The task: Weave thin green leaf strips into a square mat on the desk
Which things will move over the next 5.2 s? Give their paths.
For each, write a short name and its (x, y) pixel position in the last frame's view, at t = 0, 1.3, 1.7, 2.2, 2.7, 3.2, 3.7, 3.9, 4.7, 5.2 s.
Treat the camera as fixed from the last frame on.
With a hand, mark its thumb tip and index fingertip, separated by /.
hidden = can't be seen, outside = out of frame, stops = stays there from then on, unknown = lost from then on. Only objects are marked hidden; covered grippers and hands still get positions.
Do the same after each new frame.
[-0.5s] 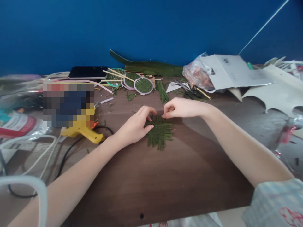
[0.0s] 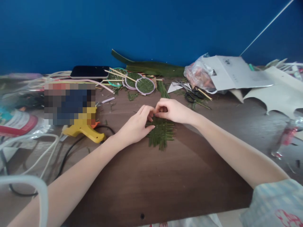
thin green leaf strip: (157, 116) (160, 119) (162, 122) (161, 122) stops
left hand: (151, 126)/(154, 117) (151, 127)/(154, 120) (151, 127)/(154, 121) (155, 123)/(154, 123) (152, 118)/(154, 122) (152, 118)/(153, 124) (151, 118)/(153, 124) (152, 118)/(153, 123) (151, 122)/(157, 122) (154, 126)/(155, 121)
right hand: (157, 116)/(158, 115) (159, 114)/(160, 112) (171, 122)/(177, 121) (161, 112)/(166, 115) (154, 110)/(156, 114) (160, 124)/(160, 116) (160, 120)/(160, 118) (159, 121)/(161, 120) (166, 116)/(162, 115) (163, 122)/(166, 120)

